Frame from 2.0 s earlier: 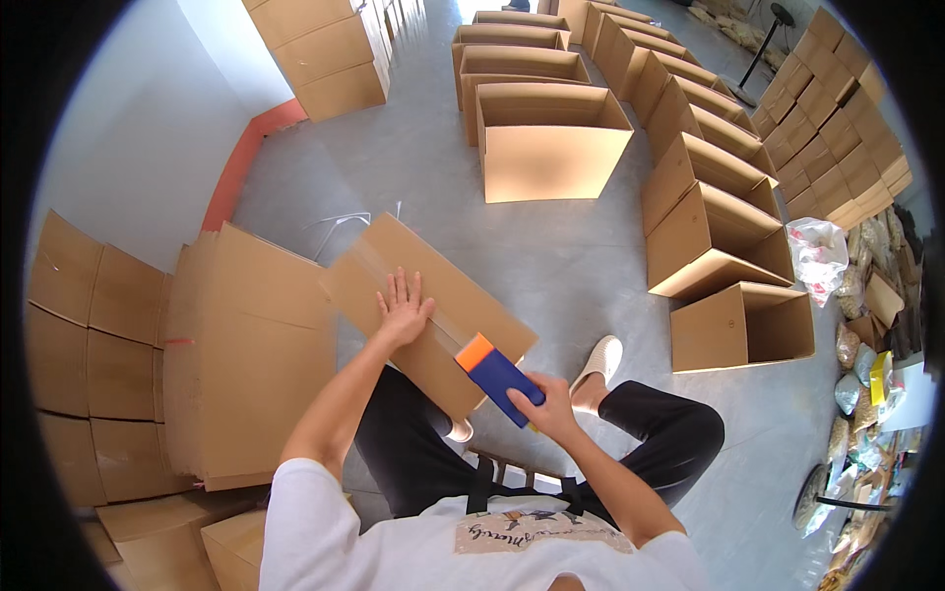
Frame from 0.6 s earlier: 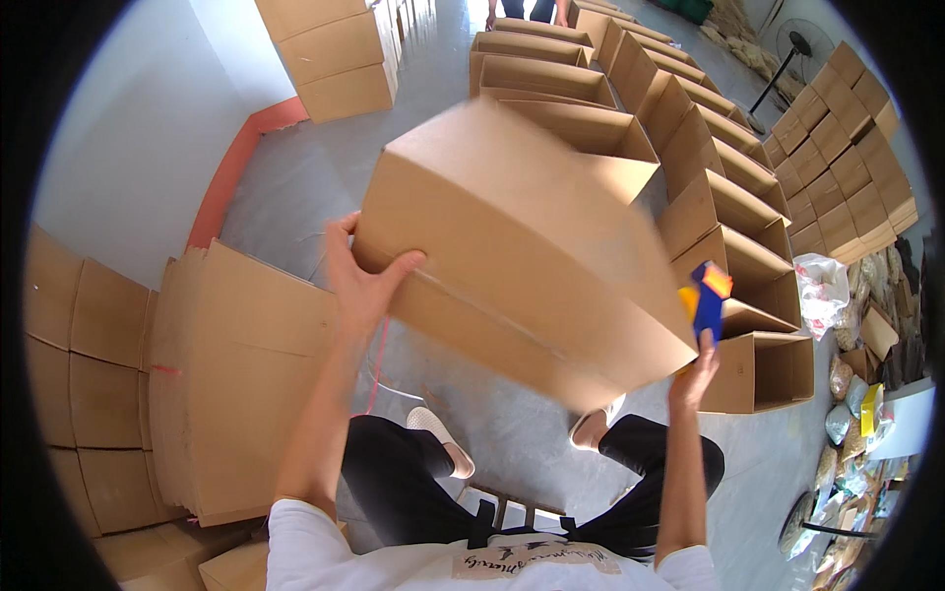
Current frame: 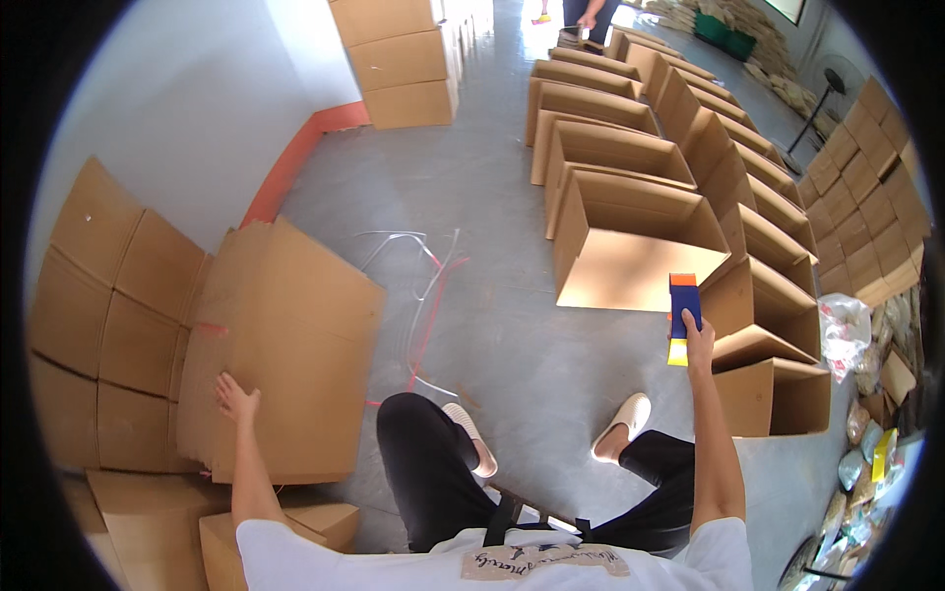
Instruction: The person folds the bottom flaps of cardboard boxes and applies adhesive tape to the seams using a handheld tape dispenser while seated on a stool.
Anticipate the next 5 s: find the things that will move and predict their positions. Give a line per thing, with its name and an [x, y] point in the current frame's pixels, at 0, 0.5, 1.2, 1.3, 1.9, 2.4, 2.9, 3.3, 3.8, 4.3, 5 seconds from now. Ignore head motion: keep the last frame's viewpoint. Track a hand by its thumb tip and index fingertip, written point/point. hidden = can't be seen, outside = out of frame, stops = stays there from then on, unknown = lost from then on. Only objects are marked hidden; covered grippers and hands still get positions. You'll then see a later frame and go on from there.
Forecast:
blue and orange tape dispenser: [682, 313] [630, 409] [696, 394] [652, 399] [620, 424] [610, 330] [684, 466] [596, 469] [695, 350] [606, 403] [515, 363]
brown cardboard box: [300, 355] [326, 355] [507, 393] [518, 402] [516, 399] [533, 391] [543, 405] [549, 421] [549, 405] [534, 411] [542, 419]
left hand: [256, 393]/[224, 374] [285, 383]/[275, 370] [442, 352]/[458, 352] [480, 371]/[489, 371] [503, 404]/[508, 394] [488, 401]/[429, 365] [453, 346]/[447, 316] [453, 418]/[475, 362] [484, 378]/[478, 305] [493, 349]/[468, 324] [492, 354]/[481, 337]
right hand: [685, 312]/[680, 321] [642, 409]/[635, 412] [680, 424]/[702, 399] [634, 433]/[664, 403] [598, 453]/[635, 430] [584, 361]/[621, 340] [668, 506]/[691, 472] [594, 497]/[611, 470] [712, 367]/[695, 379] [613, 423]/[620, 415] [531, 372]/[530, 369]

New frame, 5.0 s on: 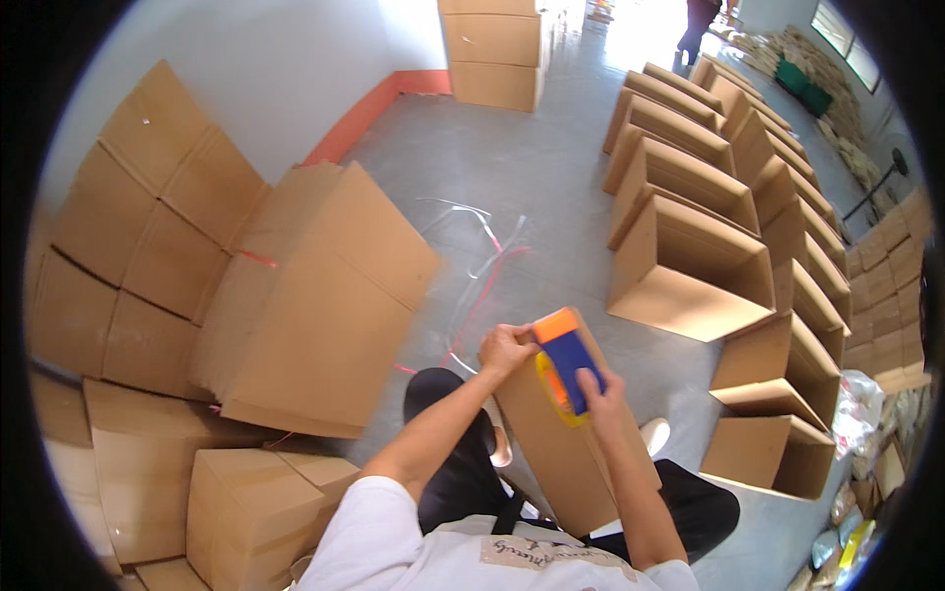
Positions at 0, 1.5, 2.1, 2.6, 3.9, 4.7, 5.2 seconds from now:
blue and orange tape dispenser: [567, 363] [578, 411] [619, 523] [598, 447] [800, 419] [720, 441] [728, 520]
brown cardboard box: [569, 424] [557, 430] [559, 422] [509, 334] [662, 353] [704, 249] [704, 249]
left hand: [538, 349]/[530, 331] [518, 334]/[512, 338] [531, 314]/[514, 326] [524, 322]/[501, 275] [567, 310]/[549, 271] [491, 299]/[468, 258] [277, 343]/[244, 329]
right hand: [582, 376]/[579, 373] [583, 430]/[586, 418] [626, 530]/[626, 529] [610, 468]/[609, 462] [790, 462]/[782, 445] [727, 454]/[718, 452] [732, 561]/[740, 532]

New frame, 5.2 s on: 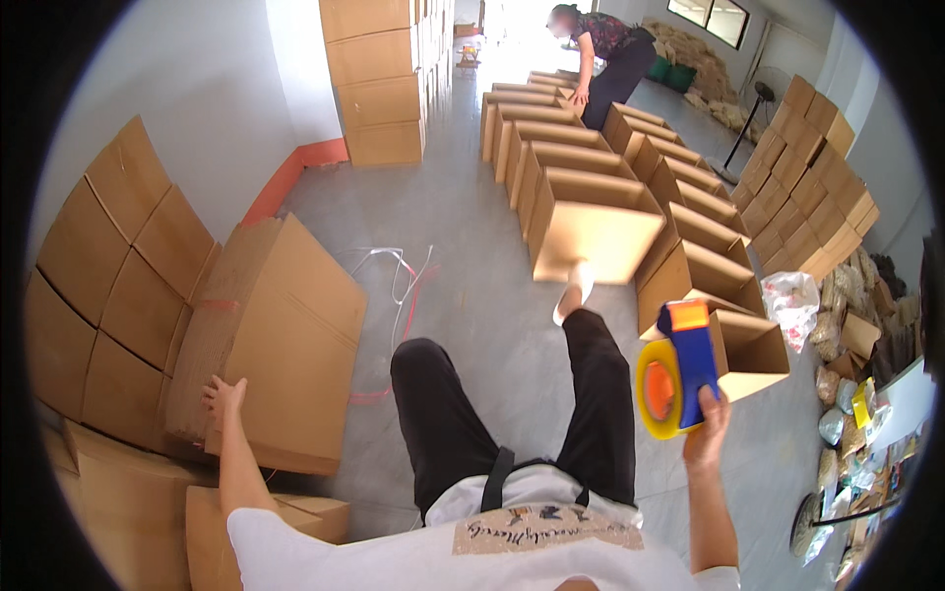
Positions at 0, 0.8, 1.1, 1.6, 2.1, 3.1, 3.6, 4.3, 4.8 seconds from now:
blue and orange tape dispenser: [681, 369] [599, 355] [592, 363] [656, 320] [685, 331] [571, 377] [565, 281] [662, 399] [649, 418]
brown cardboard box: [291, 347] [280, 355] [300, 345] [418, 303] [487, 365] [480, 381] [510, 360] [534, 401] [529, 395]
left hand: [242, 384]/[209, 379] [250, 399]/[223, 376] [272, 372]/[254, 350] [352, 302]/[362, 288] [438, 308]/[455, 307] [436, 334]/[419, 318] [487, 391]/[453, 353] [456, 344]/[462, 315] [463, 399]/[459, 359]
right hand: [707, 394]/[702, 380] [634, 367]/[625, 353] [622, 371]/[614, 363] [665, 334]/[670, 328] [680, 342]/[688, 338] [563, 403]/[587, 383] [554, 309]/[576, 291] [663, 425]/[673, 401] [659, 445]/[664, 424]

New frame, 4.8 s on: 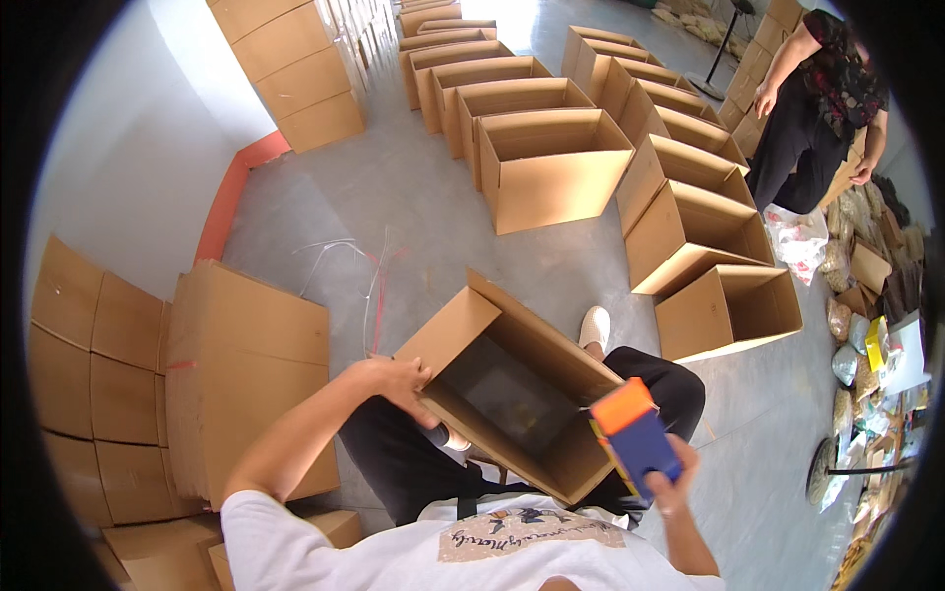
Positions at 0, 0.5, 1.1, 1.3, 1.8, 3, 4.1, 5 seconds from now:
blue and orange tape dispenser: [633, 437] [561, 397] [585, 358] [567, 364] [520, 335] [491, 355] [501, 363] [512, 376]
brown cardboard box: [509, 387] [523, 366] [509, 380] [508, 380] [515, 386] [517, 383] [513, 387] [431, 322]
left hand: [428, 420]/[422, 369] [432, 381]/[431, 351] [460, 353]/[423, 311] [451, 329]/[425, 315] [452, 327]/[431, 315] [460, 323]/[466, 329] [440, 313]/[444, 330] [431, 309]/[400, 282]
right hand: [643, 474]/[653, 441] [572, 415]/[577, 404] [605, 362]/[602, 358] [578, 376]/[579, 372] [542, 336]/[539, 336] [508, 363]/[509, 361] [514, 376]/[517, 369] [527, 392]/[528, 379]

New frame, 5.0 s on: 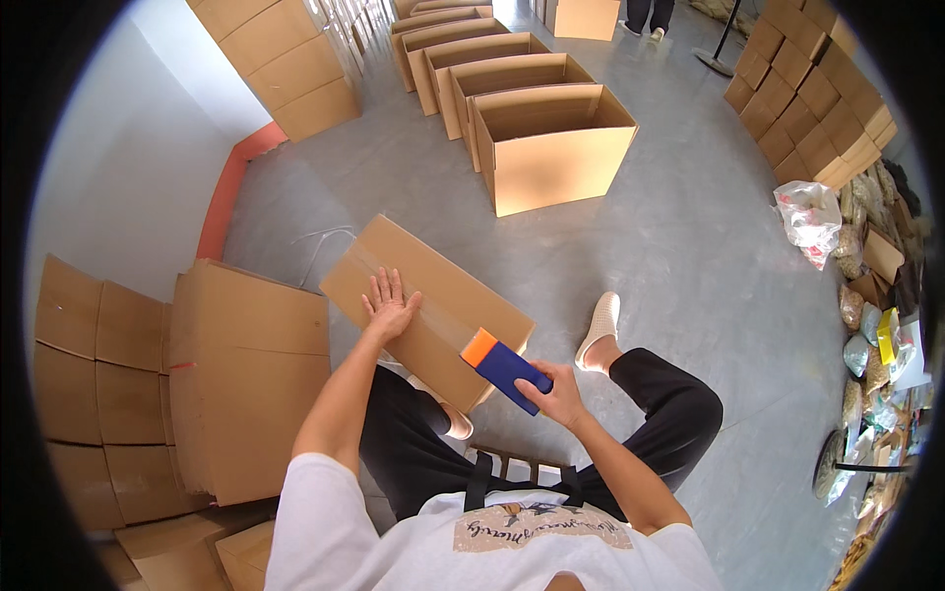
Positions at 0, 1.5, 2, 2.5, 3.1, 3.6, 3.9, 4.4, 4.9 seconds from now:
blue and orange tape dispenser: [506, 371] [666, 276] [673, 267] [581, 371] [560, 383] [566, 389] [588, 375] [633, 341] [565, 373]
brown cardboard box: [428, 312] [502, 244] [588, 209] stops
brown cardboard box: [260, 377] [260, 377] [260, 377] [260, 377] [271, 385] [277, 380] [295, 360] [487, 359] [483, 358]
left hand: [426, 300]/[395, 273] [393, 212]/[354, 197] [440, 287]/[383, 256] [223, 429]/[190, 432] [244, 428]/[217, 411] [245, 410]/[233, 404] [268, 385]/[263, 381] [424, 345]/[425, 339] [433, 341]/[426, 329]
right hand: [522, 388]/[524, 373] [682, 290]/[669, 280] [674, 259]/[678, 272] [594, 370]/[593, 371] [575, 380]/[574, 379] [584, 384]/[581, 384] [619, 375]/[614, 369] [621, 371]/[636, 351] [554, 411]/[584, 378]

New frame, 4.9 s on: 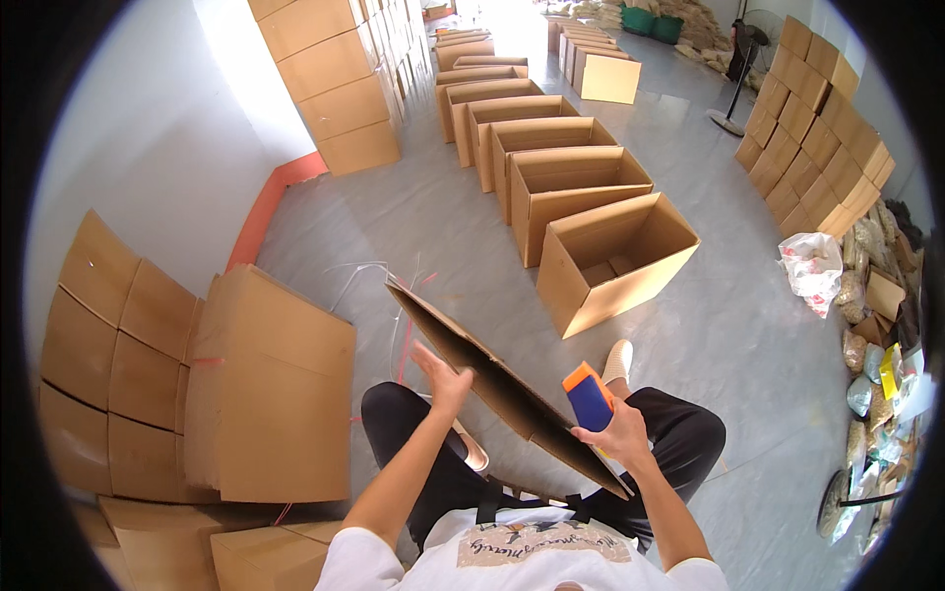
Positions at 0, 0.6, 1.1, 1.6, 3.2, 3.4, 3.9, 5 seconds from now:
blue and orange tape dispenser: [589, 399] [571, 302] [650, 459] [555, 411] [508, 358] [520, 375] [509, 370] [569, 433]
brown cardboard box: [509, 390] [508, 363] [532, 400] [525, 395] [544, 414] [545, 412] [543, 413] [532, 417]
left hand: [469, 365]/[463, 355] [450, 369]/[413, 338] [456, 337]/[448, 337] [423, 403]/[439, 377] [478, 348]/[465, 336] [472, 330]/[463, 330] [483, 341]/[484, 349] [468, 330]/[465, 350]
right hand: [578, 432]/[606, 406] [560, 334]/[586, 314] [634, 495]/[657, 465] [554, 438]/[569, 416] [518, 367]/[522, 366] [531, 386]/[532, 381] [521, 387]/[525, 378] [580, 444]/[582, 433]

